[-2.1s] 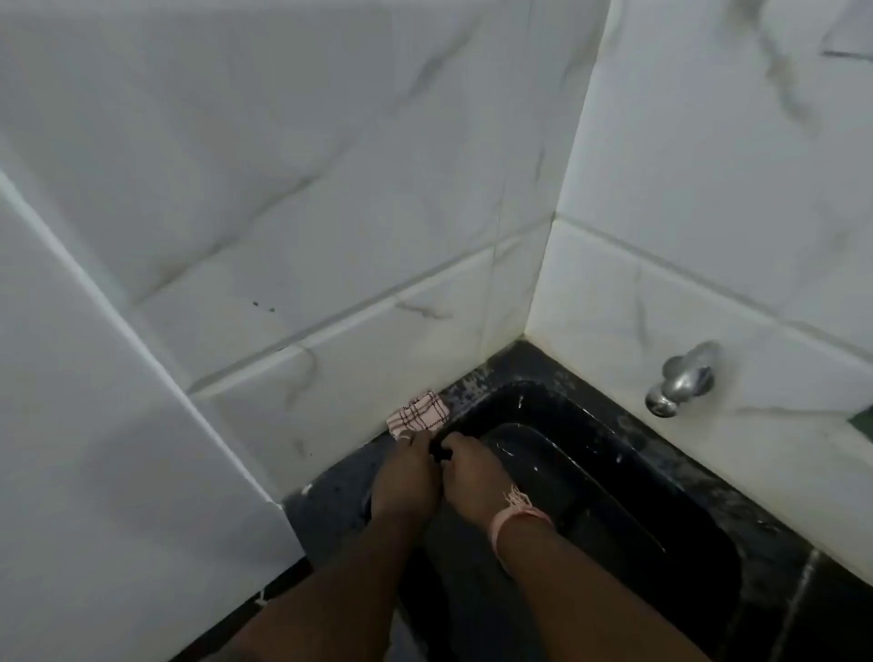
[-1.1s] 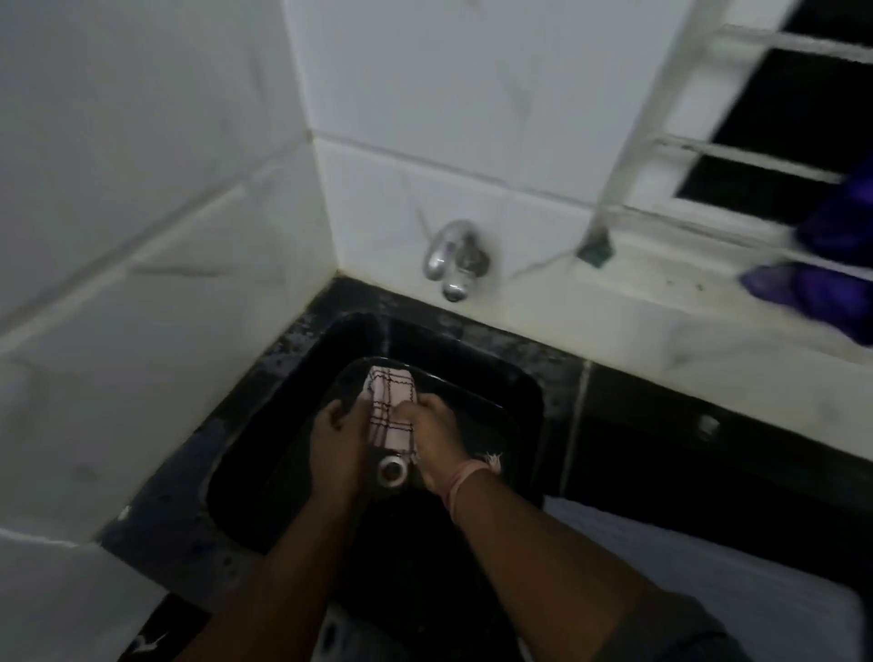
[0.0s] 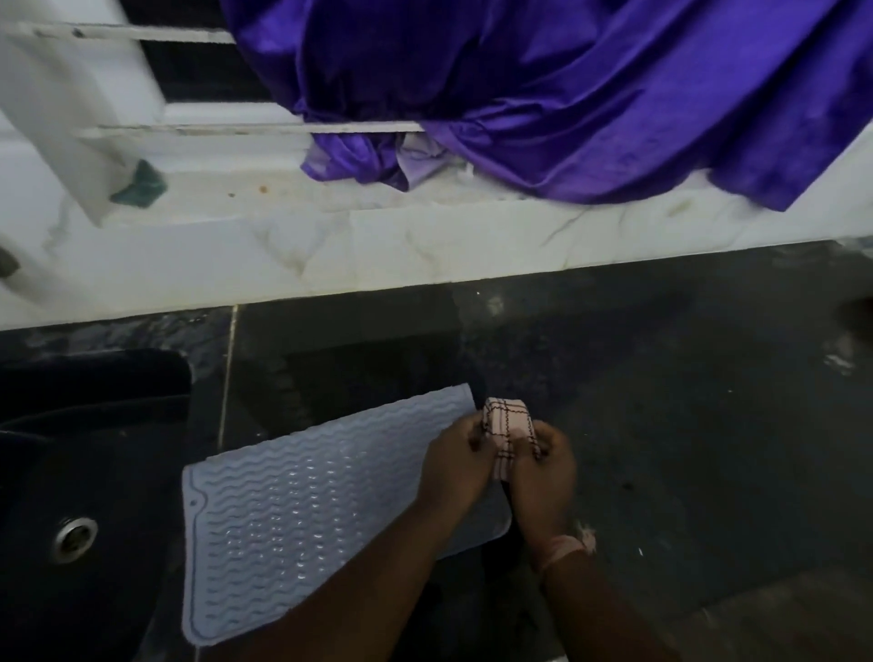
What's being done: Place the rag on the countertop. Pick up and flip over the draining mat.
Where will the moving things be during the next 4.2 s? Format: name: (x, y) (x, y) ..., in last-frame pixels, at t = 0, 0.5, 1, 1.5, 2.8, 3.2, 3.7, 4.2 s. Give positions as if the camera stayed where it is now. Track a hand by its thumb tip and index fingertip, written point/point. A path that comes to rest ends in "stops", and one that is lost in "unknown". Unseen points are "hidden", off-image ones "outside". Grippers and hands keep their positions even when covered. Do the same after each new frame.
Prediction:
gray-blue silicone draining mat: (341, 505) (341, 505) (341, 505) (341, 505) (311, 556) (308, 533) (306, 524) (286, 565)
left hand: (497, 434)/(503, 418) (502, 435)/(507, 425) (504, 433)/(501, 432) (484, 441)/(489, 440) (167, 479)/(143, 442) (155, 491)/(119, 451) (167, 457)/(169, 452) (157, 578)/(164, 573)
right hand: (519, 433)/(527, 423) (532, 440)/(537, 426) (531, 439)/(535, 427) (529, 444)/(537, 429) (407, 393)/(402, 380) (413, 388)/(419, 373) (401, 372)/(424, 377) (411, 412)/(420, 400)

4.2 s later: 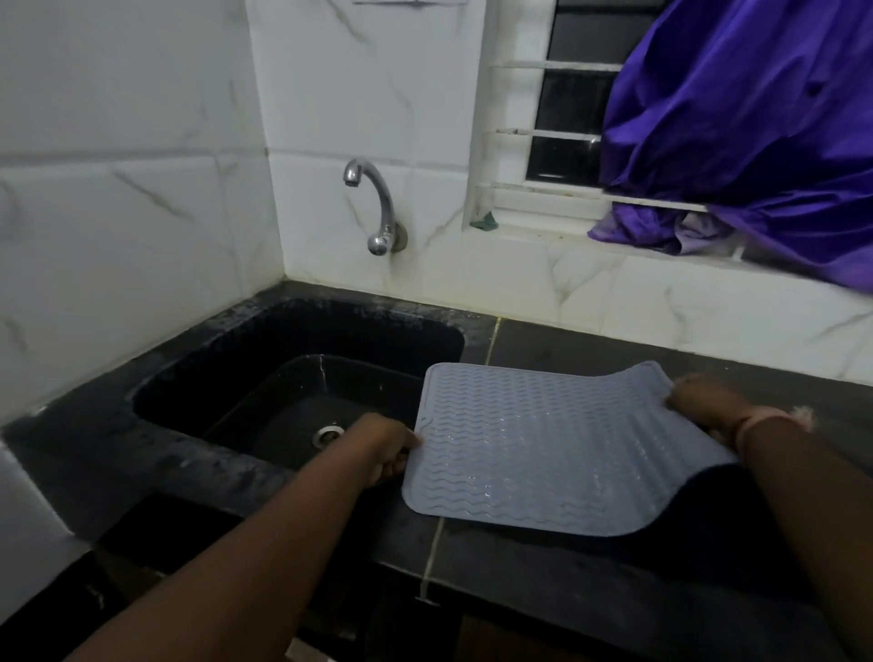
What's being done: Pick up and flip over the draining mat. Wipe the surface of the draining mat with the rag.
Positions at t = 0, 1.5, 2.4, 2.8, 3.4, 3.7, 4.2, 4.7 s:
pink plaid rag: (816, 471) (816, 471) (816, 471) (810, 457) (531, 437) (514, 442) (611, 456) (505, 439)
gray-blue silicone draining mat: (552, 444) (529, 394) (572, 480) (587, 484) (609, 484) (602, 486) (586, 482) (601, 488)
left hand: (416, 444)/(417, 448) (401, 427)/(421, 429) (481, 424)/(469, 419) (484, 431)/(473, 425) (471, 442)/(476, 433) stops
right hand: (666, 404)/(673, 405) (627, 281)/(632, 287) (657, 455)/(663, 449) (769, 476)/(795, 456) (516, 447)/(536, 423) (501, 462)/(511, 446) (609, 471)/(610, 443) (494, 456)/(493, 433)

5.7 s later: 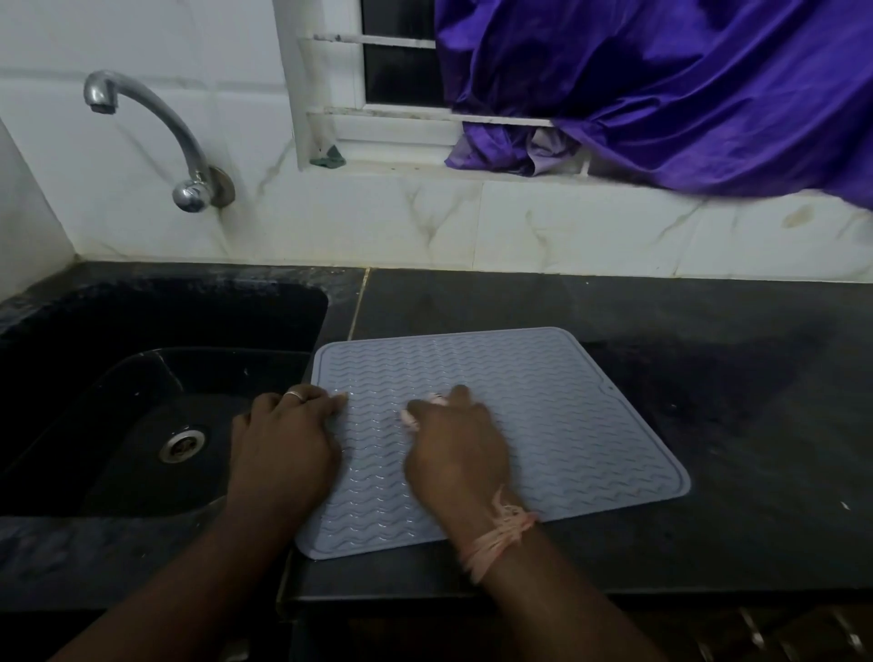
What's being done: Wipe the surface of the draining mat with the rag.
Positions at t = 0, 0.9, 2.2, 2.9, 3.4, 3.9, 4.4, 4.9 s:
pink plaid rag: (417, 411) (395, 432) (559, 431) (453, 453) (360, 496) (575, 432) (420, 493) (482, 456)
left hand: (329, 427)/(339, 393) (341, 444)/(352, 435) (326, 449)/(352, 423) (343, 489)/(337, 478) (324, 487)/(328, 494) (342, 487)/(350, 482) (343, 494)/(350, 475) (365, 507)/(375, 477)
right hand: (421, 433)/(409, 404) (391, 437)/(392, 405) (563, 432)/(555, 419) (462, 451)/(445, 445) (355, 509)/(343, 485) (587, 436)/(575, 429) (420, 497)/(404, 477) (478, 455)/(476, 442)

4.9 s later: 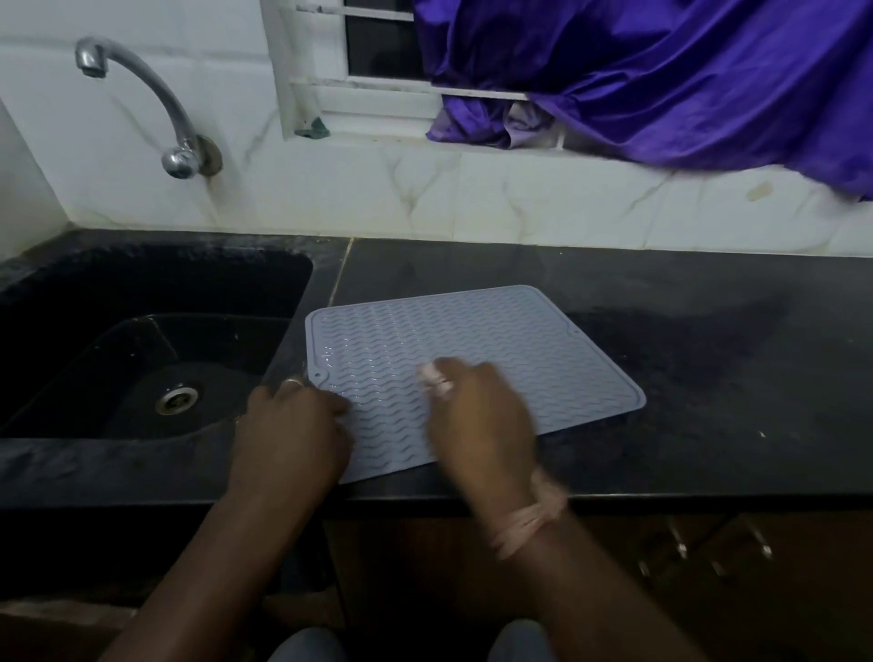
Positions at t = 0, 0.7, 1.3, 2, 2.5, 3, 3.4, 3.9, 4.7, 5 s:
pink plaid rag: (436, 378) (506, 364) (570, 376) (497, 387) (336, 433) (511, 381) (449, 407) (502, 379) (491, 338) (326, 354)
left hand: (339, 432)/(349, 409) (352, 436)/(362, 409) (351, 440)/(360, 414) (344, 450)/(358, 415) (325, 425)/(348, 432) (339, 447)/(363, 422) (378, 442)/(383, 409) (392, 436)/(386, 409) (330, 374)/(345, 380) (324, 361)/(318, 352)
right hand: (438, 385)/(437, 376) (511, 371)/(507, 370) (573, 371)/(568, 384) (499, 382)/(495, 393) (330, 444)/(342, 410) (511, 389)/(523, 380) (450, 410)/(446, 408) (499, 379)/(501, 390) (480, 343)/(485, 342) (339, 359)/(333, 347)

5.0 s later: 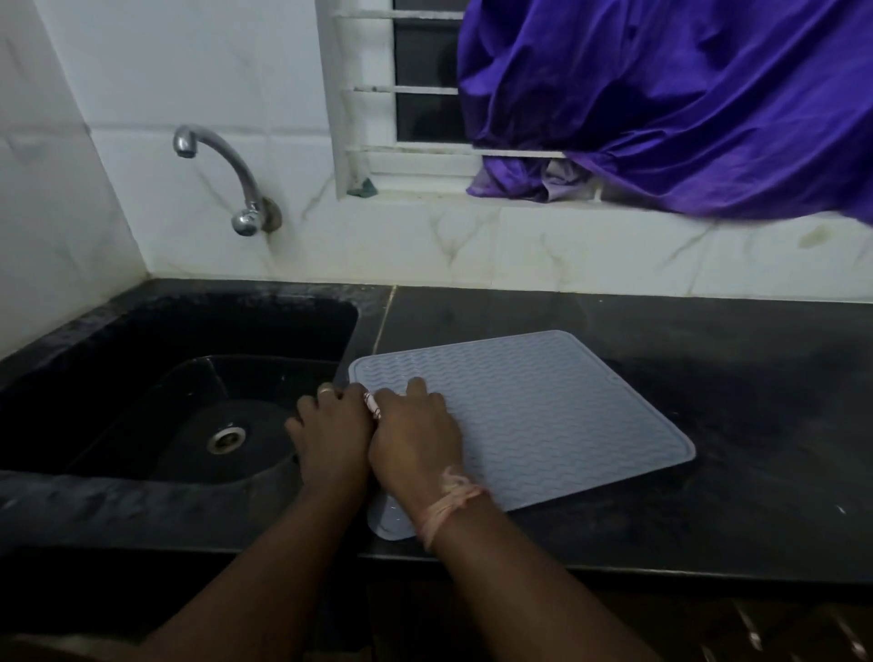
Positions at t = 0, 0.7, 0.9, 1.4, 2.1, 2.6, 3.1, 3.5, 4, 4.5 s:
pink plaid rag: (372, 405) (562, 378) (407, 398) (590, 375) (444, 376) (418, 359) (536, 362) (424, 362) (571, 354) (515, 374)
left hand: (369, 411)/(364, 401) (356, 408)/(358, 396) (362, 405)/(359, 393) (357, 410)/(362, 397) (357, 390)/(365, 376) (362, 391)/(366, 375) (359, 386)/(365, 371) (361, 385)/(364, 371) (362, 388)/(368, 372) (388, 394)/(384, 376)
right hand: (385, 411)/(380, 398) (570, 382)/(566, 379) (415, 404)/(406, 400) (596, 379)/(591, 378) (453, 383)/(441, 376) (420, 360)/(415, 359) (540, 360)/(531, 367) (426, 362)/(423, 364) (582, 356)/(576, 356) (521, 394)/(522, 355)

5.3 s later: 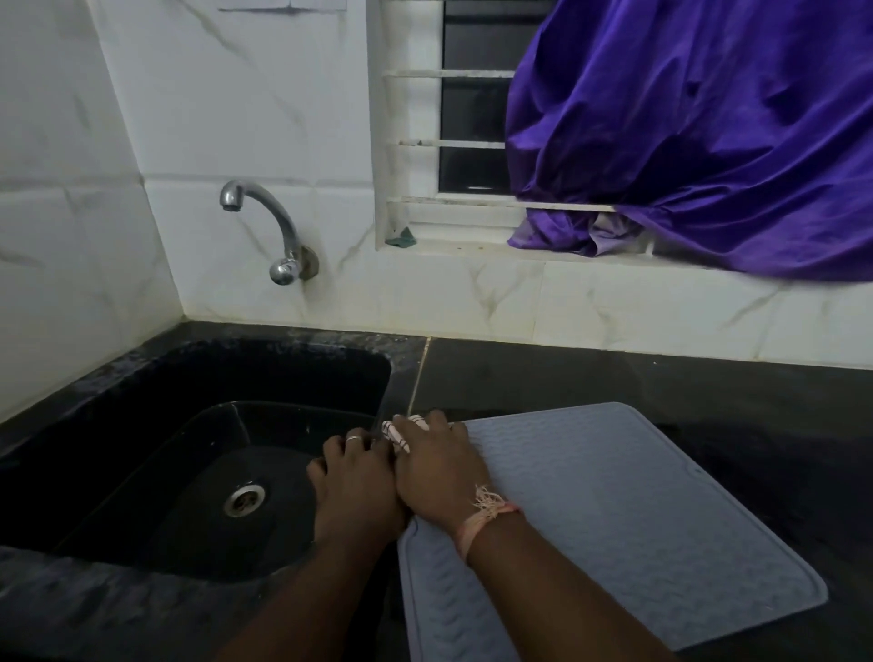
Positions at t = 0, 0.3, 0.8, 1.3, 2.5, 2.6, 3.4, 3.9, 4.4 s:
pink plaid rag: (401, 431) (411, 437) (521, 411) (456, 427) (586, 404) (556, 399) (569, 394) (618, 411) (480, 413)
left hand: (410, 471)/(398, 441) (404, 463)/(393, 428) (394, 454)/(393, 424) (403, 458)/(394, 419) (433, 449)/(424, 416) (433, 448)/(422, 416) (433, 446)/(423, 416) (432, 449)/(427, 416) (402, 443)/(404, 444)
right hand: (400, 448)/(396, 425) (405, 449)/(404, 440) (528, 416)/(534, 412) (463, 425)/(465, 422) (603, 408)/(601, 410) (567, 397)/(568, 402) (576, 394)/(575, 395) (630, 413)/(628, 412) (492, 416)/(491, 403)

